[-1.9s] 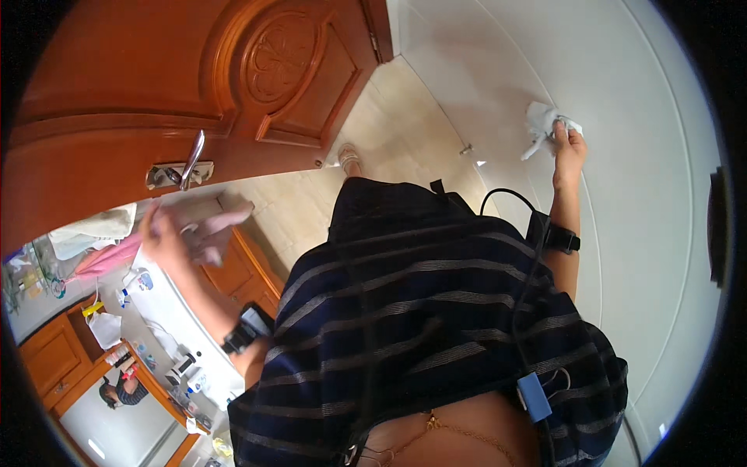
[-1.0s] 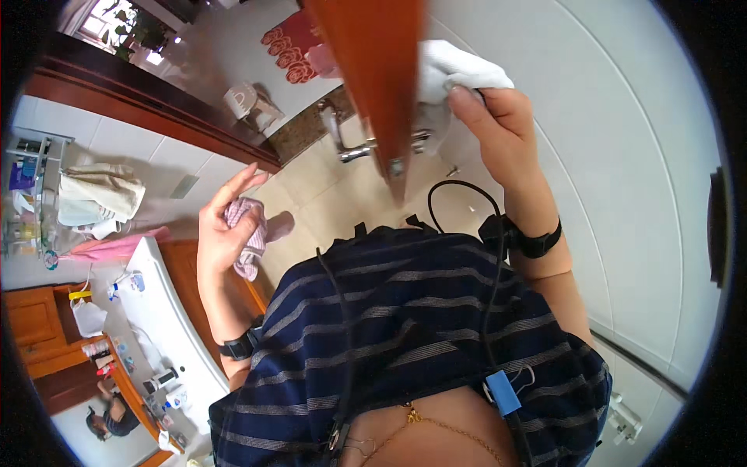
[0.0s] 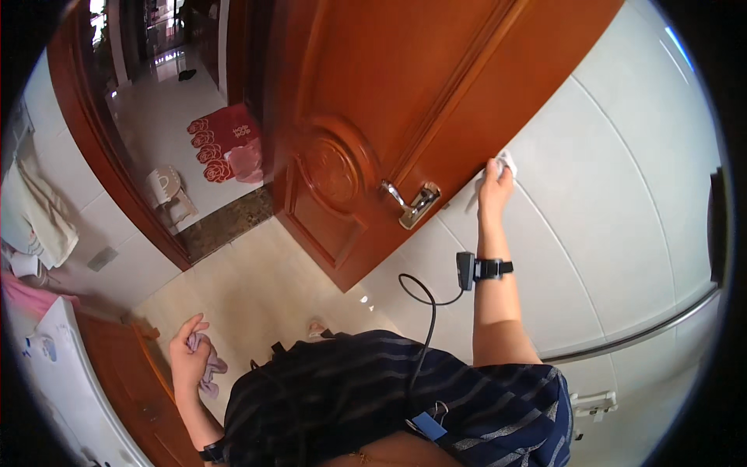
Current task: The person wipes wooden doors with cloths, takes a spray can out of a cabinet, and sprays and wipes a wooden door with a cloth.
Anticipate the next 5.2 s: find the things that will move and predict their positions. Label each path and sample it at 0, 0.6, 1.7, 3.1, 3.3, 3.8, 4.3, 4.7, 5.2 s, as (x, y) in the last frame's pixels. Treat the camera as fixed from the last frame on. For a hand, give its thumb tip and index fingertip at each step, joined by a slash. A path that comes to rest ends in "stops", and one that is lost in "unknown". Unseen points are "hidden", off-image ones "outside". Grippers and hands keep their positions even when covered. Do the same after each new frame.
brown wooden door: (409, 105) (402, 116) (379, 141) stops
white cloth: (496, 170) (432, 180) (241, 275) (90, 435) (81, 422) (63, 392) (86, 310) (148, 279) (219, 192)
pink cloth: (208, 363) (214, 353) (171, 377) hidden (87, 443) (77, 399) (101, 336) (161, 294) (226, 208)
black smartphone: hidden hidden hidden hidden hidden hidden hidden (83, 337) (189, 178)
left hand: (203, 337)/(201, 312) (206, 332)/(203, 308) (133, 363)/(133, 353) unknown
right hand: (488, 153)/(492, 154) (423, 194)/(422, 183) (253, 231)/(237, 243) unknown

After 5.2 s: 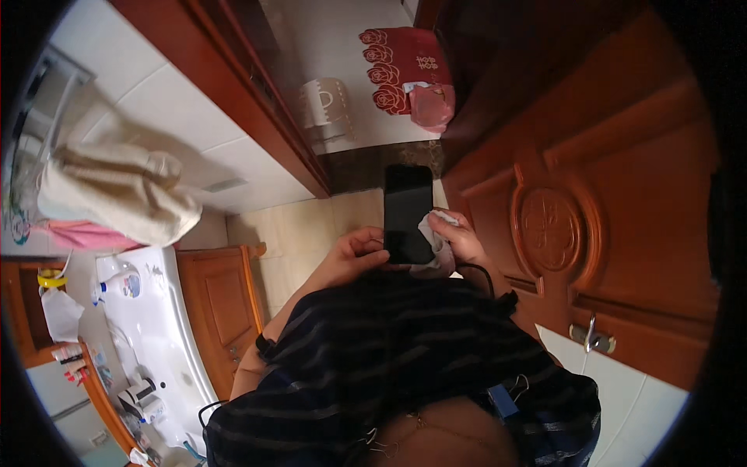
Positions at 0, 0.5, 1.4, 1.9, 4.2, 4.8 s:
white cloth: (434, 228) (500, 130) (477, 12) (495, 27) hidden hidden
pink cloth: (437, 257) (474, 132) (464, 22) (486, 38) outside outside
black smartphone: (409, 214) (490, 88) outside (489, 7) outside outside
left hand: (385, 251)/(393, 235) (350, 39)/(355, 32) (278, 12)/(282, 8) (262, 41)/(263, 38) outside outside
right hand: (431, 213)/(420, 209) (511, 103)/(498, 105) outside/(474, 6) (500, 11)/(497, 16) outside outside

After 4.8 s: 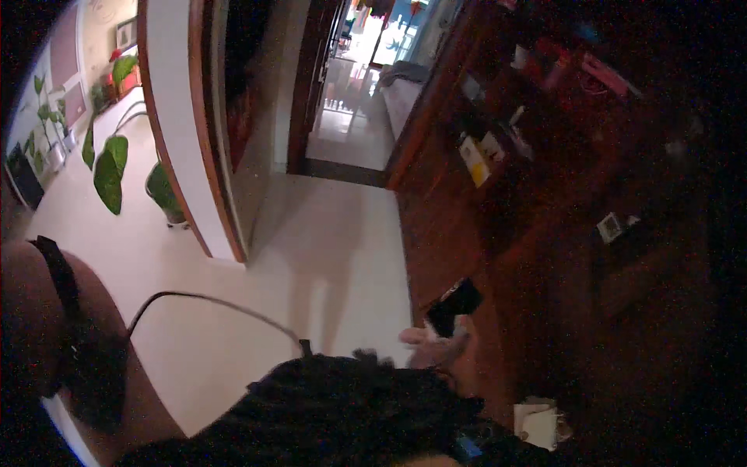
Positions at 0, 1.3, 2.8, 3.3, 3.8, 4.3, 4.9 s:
pink cloth: (434, 347) (434, 154) (507, 225) (483, 265) (427, 269) (316, 124) (296, 72)
black smartphone: (453, 306) (438, 122) (449, 132) (436, 142) (404, 135) (373, 132) (353, 46)
left hand: (305, 299)/(321, 288) (401, 94)/(407, 98) (435, 132)/(442, 139) (430, 144)/(437, 147) (403, 134)/(405, 142) (362, 137)/(368, 135) (287, 65)/(301, 65)
right hand: (457, 320)/(448, 320) (443, 133)/(434, 138) (538, 209)/(526, 217) (504, 251)/(496, 261) (452, 247)/(446, 263) (353, 105)/(350, 120) (323, 63)/(318, 72)

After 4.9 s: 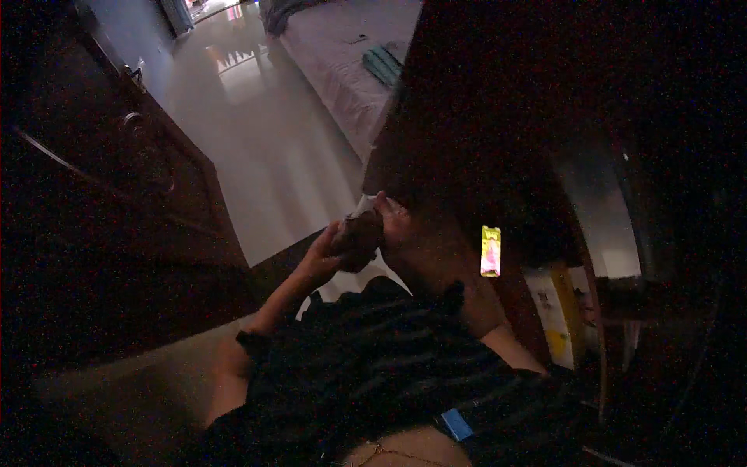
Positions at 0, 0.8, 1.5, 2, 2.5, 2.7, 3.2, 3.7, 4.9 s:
white cloth: (366, 205) (289, 71) (384, 129) hidden hidden hidden hidden hidden hidden
pink cloth: (357, 237) (249, 98) (372, 145) (334, 126) (206, 103) (147, 109) (115, 147) (94, 180) (132, 87)
left hand: (357, 254)/(355, 218) (235, 82)/(245, 82) (371, 132)/(375, 124) (317, 131)/(310, 127) (185, 117)/(184, 111) (151, 125)/(153, 123) (87, 99)/(85, 103) (106, 115)/(98, 122) (265, 299)/(282, 312)
right hand: (379, 193)/(367, 199) (307, 52)/(301, 61) (374, 127)/(370, 133) (344, 122)/(343, 120) (213, 95)/(211, 98) (141, 110)/(141, 112) (93, 153)/(96, 157) (98, 188)/(103, 194) (127, 71)/(125, 80)

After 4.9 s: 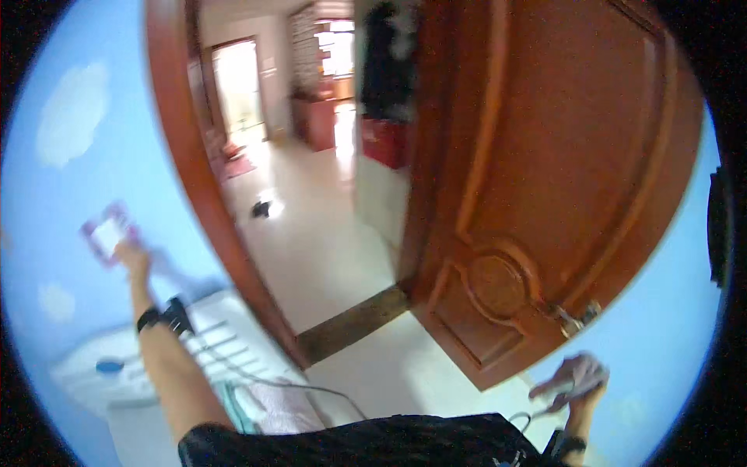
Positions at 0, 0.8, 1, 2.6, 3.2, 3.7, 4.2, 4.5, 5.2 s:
pink cloth: (572, 379) (580, 256) (584, 257) (514, 90) (538, 94) (615, 143) (535, 61) (560, 64) (529, 31)
left hand: (151, 237)/(139, 228) (559, 298)/(560, 246) (584, 286)/(590, 242) (471, 123)/(469, 109) (508, 133)/(508, 109) stops
right hand: (611, 369)/(596, 363) (599, 248)/(586, 237) (603, 253)/(590, 239) (508, 84)/(507, 75) (532, 98)/(520, 78) (623, 125)/(628, 115) (522, 57)/(520, 41) (584, 52)/(582, 39) (508, 20)/(499, 7)

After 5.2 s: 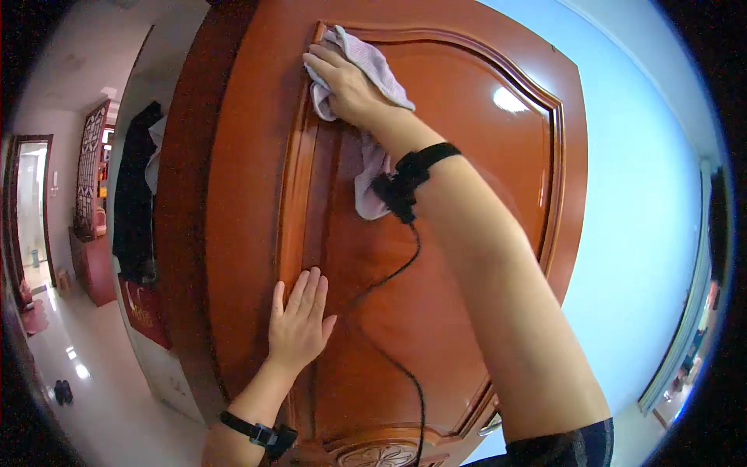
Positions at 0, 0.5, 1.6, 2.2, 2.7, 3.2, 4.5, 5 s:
pink cloth: (362, 93) (406, 68) (555, 128) (556, 158) (516, 334) (543, 223) (404, 79) (362, 151)
left hand: (332, 314)/(323, 274) (321, 327)/(312, 285) (317, 320)/(309, 279) (310, 314)/(300, 273) (306, 311)/(301, 271) (299, 314)/(291, 274) (380, 337)/(373, 300) (370, 335)/(366, 299)
right hand: (322, 78)/(308, 50) (396, 23)/(389, 8) (547, 96)/(559, 81) (556, 124)/(573, 124) (521, 310)/(537, 304) (554, 189)/(562, 188) (386, 22)/outside (331, 128)/(316, 101)

